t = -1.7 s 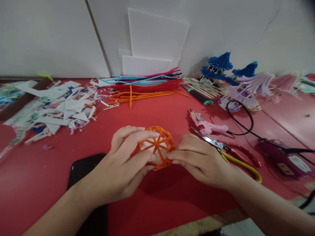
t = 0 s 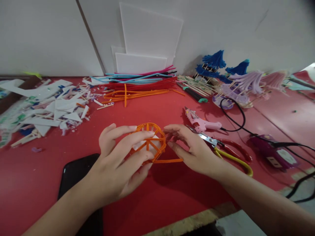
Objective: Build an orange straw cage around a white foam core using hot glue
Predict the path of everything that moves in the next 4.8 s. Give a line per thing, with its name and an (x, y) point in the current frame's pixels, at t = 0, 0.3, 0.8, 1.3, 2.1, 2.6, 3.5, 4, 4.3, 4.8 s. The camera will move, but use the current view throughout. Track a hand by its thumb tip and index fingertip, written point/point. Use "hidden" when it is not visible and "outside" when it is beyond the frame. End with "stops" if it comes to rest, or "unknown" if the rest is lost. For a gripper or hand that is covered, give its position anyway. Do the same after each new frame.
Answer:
left hand: (148, 159)/(150, 159) (144, 162)/(151, 157) (139, 159)/(147, 156) (138, 159)/(148, 156) (141, 158)/(148, 156) (142, 158)/(151, 154) (148, 159)/(153, 153) (147, 159)/(150, 158) stops
right hand: (171, 142)/(163, 132) (169, 143)/(163, 141) (173, 143)/(172, 139) (169, 140)/(170, 133) (175, 135)/(167, 130) (169, 163)/(168, 149) (167, 160)/(165, 163) (166, 159)/(164, 162) (189, 134)/(185, 127) (208, 125)/(199, 120)

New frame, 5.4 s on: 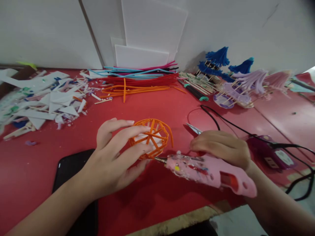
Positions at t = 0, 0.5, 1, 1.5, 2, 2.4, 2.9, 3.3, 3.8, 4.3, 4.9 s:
pink hot glue gun: (207, 171) (200, 170) (205, 166) (213, 161) (197, 122) (199, 125) stops
right hand: (202, 156)/(191, 157) (198, 156)/(193, 157) (204, 150)/(203, 155) (212, 145)/(209, 152) (208, 128)/(202, 121) (181, 155)/(178, 144) (168, 157)/(166, 162) (168, 152)/(167, 157) (166, 148)/(165, 152) (162, 148)/(162, 146) (161, 151)/(160, 150)

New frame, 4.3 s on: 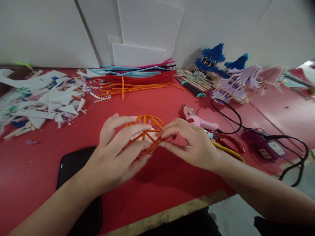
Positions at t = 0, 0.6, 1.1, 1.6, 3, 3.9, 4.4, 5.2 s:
left hand: (146, 150)/(149, 147) (142, 147)/(147, 145) (142, 146)/(147, 145) (142, 145)/(145, 145) (143, 145)/(143, 146) (143, 146)/(149, 146) (144, 147)/(151, 146) (109, 117)/(112, 121)
right hand: (162, 142)/(161, 140) (160, 145)/(160, 144) (160, 143)/(160, 144) (158, 145)/(159, 146) (158, 144)/(157, 144) (160, 150)/(154, 146) (157, 151)/(155, 149) (163, 146)/(156, 145)

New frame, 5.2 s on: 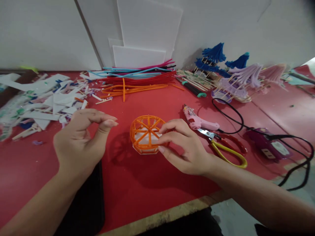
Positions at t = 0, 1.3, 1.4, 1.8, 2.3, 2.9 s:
left hand: (110, 118)/(113, 122) (141, 150)/(143, 150) (141, 149)/(142, 151) (141, 148)/(142, 153) (143, 150)/(142, 149) (139, 150)/(148, 148)
right hand: (162, 146)/(156, 145) (157, 148)/(155, 146) (157, 148)/(155, 147) (158, 146)/(155, 148) (158, 146)/(156, 147) (158, 153)/(157, 148)

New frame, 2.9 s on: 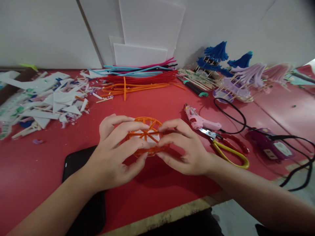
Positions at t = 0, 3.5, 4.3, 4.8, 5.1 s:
left hand: (141, 150)/(150, 147) (148, 148)/(147, 144) stops

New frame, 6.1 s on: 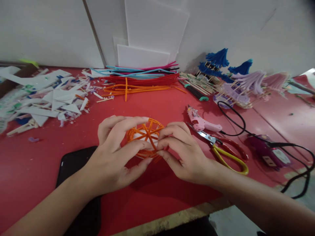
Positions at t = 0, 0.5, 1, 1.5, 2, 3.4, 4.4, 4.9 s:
orange pipe cleaner cage with white foam base: (147, 138) (147, 137) (148, 137) (148, 137) (148, 138) (147, 137) (140, 136) (140, 134)
pink hot glue gun: (199, 121) (199, 121) (199, 121) (199, 121) (199, 121) (199, 121) (197, 145) (196, 161)
left hand: (148, 154)/(150, 148) (149, 153)/(150, 149) (148, 152)/(151, 150) (148, 153)/(151, 150) (147, 152)/(151, 151) (147, 152)/(146, 152) (143, 146)/(142, 146) (143, 145)/(143, 147)
right hand: (163, 149)/(159, 153) (158, 154)/(156, 153) (161, 154)/(157, 154) (159, 156)/(158, 154) (159, 155)/(158, 154) (178, 154)/(171, 154) unknown

